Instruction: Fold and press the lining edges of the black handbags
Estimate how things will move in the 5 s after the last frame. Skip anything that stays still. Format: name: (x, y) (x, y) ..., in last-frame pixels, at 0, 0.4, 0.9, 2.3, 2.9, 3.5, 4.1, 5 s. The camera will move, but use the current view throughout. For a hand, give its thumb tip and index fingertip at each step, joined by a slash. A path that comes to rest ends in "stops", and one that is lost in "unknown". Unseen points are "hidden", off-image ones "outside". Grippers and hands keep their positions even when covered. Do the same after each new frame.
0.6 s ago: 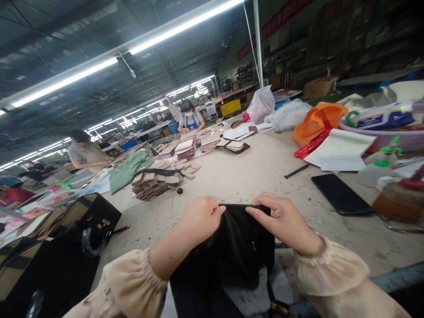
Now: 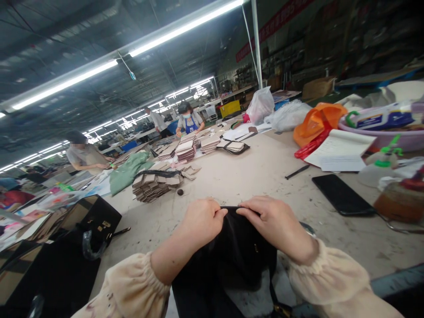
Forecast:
black handbag with black lining: (225, 261) (225, 262) (224, 260) (224, 257) (220, 262) (249, 255) (241, 255) (237, 248)
left hand: (225, 210)/(218, 222) (225, 211)/(219, 221) (223, 221)/(215, 226) (212, 207)/(206, 217) (211, 211)/(205, 222) (242, 205)/(233, 214) (240, 222)/(230, 226) (225, 207)/(219, 218)
right hand: (240, 210)/(239, 210) (240, 210)/(243, 214) (235, 206)/(239, 212) (235, 207)/(240, 214) (227, 212)/(234, 221) (263, 206)/(272, 216) (249, 204)/(254, 213) (247, 203)/(253, 213)

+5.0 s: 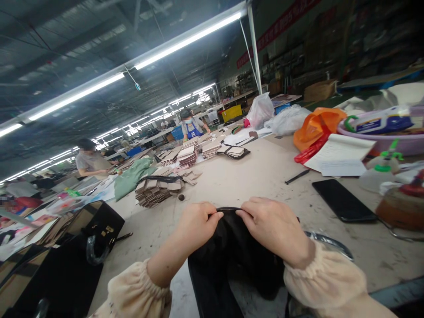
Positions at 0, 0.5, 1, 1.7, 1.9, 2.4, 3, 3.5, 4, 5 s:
black handbag with black lining: (232, 254) (232, 252) (231, 253) (234, 253) (236, 252) (232, 259) (235, 295) (245, 296) (258, 284) (234, 278)
left hand: (221, 213)/(215, 224) (221, 210)/(214, 223) (220, 212)/(214, 223) (220, 211)/(213, 224) (220, 211)/(214, 223) (220, 218)/(216, 220) outside/(200, 253) (214, 272)/(218, 262) unknown
right hand: (242, 210)/(248, 219) (242, 209)/(248, 218) (233, 213)/(240, 220) (245, 214)/(246, 213) (248, 217)/(251, 217) (240, 213)/(247, 222) (254, 224)/(261, 235) (266, 224)/(269, 229) (283, 219)/(283, 222) (246, 223)/(249, 224)

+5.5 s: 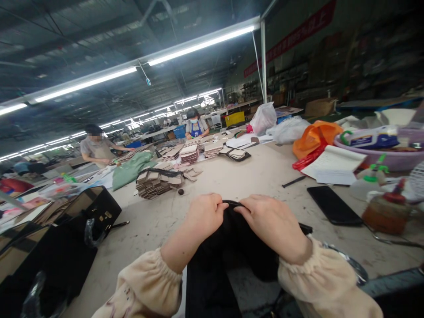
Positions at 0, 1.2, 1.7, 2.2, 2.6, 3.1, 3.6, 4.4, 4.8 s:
right hand: (240, 207)/(246, 212) (237, 206)/(244, 214) (236, 205)/(239, 213) (237, 204)/(240, 213) (237, 204)/(239, 212) (233, 207)/(236, 213) (230, 206)/(234, 213) (229, 204)/(232, 210) (230, 202)/(232, 211)

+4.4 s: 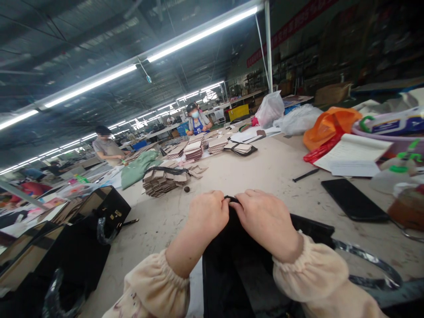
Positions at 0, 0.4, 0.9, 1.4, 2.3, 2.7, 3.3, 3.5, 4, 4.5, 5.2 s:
left hand: (225, 199)/(221, 205) (227, 202)/(224, 208) (222, 210)/(221, 207) (217, 218)/(214, 210) (217, 206)/(217, 212) (219, 205)/(217, 214) stops
right hand: (237, 202)/(241, 208) (238, 200)/(241, 209) (238, 202)/(241, 210) (239, 201)/(242, 209) (239, 201)/(241, 209) (238, 200)/(241, 209) (234, 203)/(237, 207) (234, 201)/(238, 207) (234, 200)/(237, 207) (233, 200)/(237, 209) (234, 200)/(233, 203)

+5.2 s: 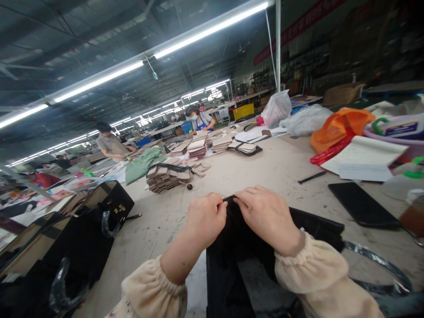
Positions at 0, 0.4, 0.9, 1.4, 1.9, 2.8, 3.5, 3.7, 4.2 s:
left hand: (224, 203)/(220, 211) (222, 203)/(220, 211) (226, 203)/(224, 210) (227, 203)/(224, 211) (224, 202)/(222, 209) (224, 204)/(223, 211) (225, 206)/(227, 205) (225, 206)/(229, 206) (225, 206)/(231, 204)
right hand: (238, 199)/(237, 202) (239, 199)/(238, 201) (244, 198)/(241, 191) (242, 195)/(242, 199) (242, 197)/(244, 205) (236, 201)/(228, 195) (235, 199)/(236, 203) stops

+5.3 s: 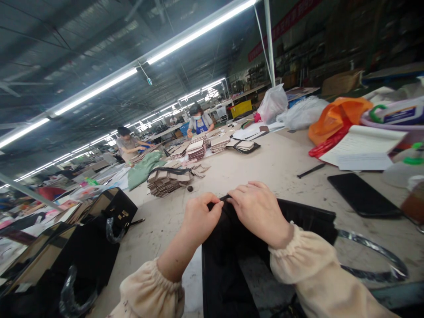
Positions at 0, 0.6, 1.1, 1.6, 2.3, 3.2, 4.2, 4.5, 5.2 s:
left hand: (219, 203)/(221, 205) (220, 206)/(222, 202) (220, 204)/(224, 203) (219, 203)/(222, 205) (218, 202)/(220, 205) (219, 200)/(223, 201) (217, 211)/(219, 207) (216, 208)/(219, 209) (209, 211)/(210, 221)

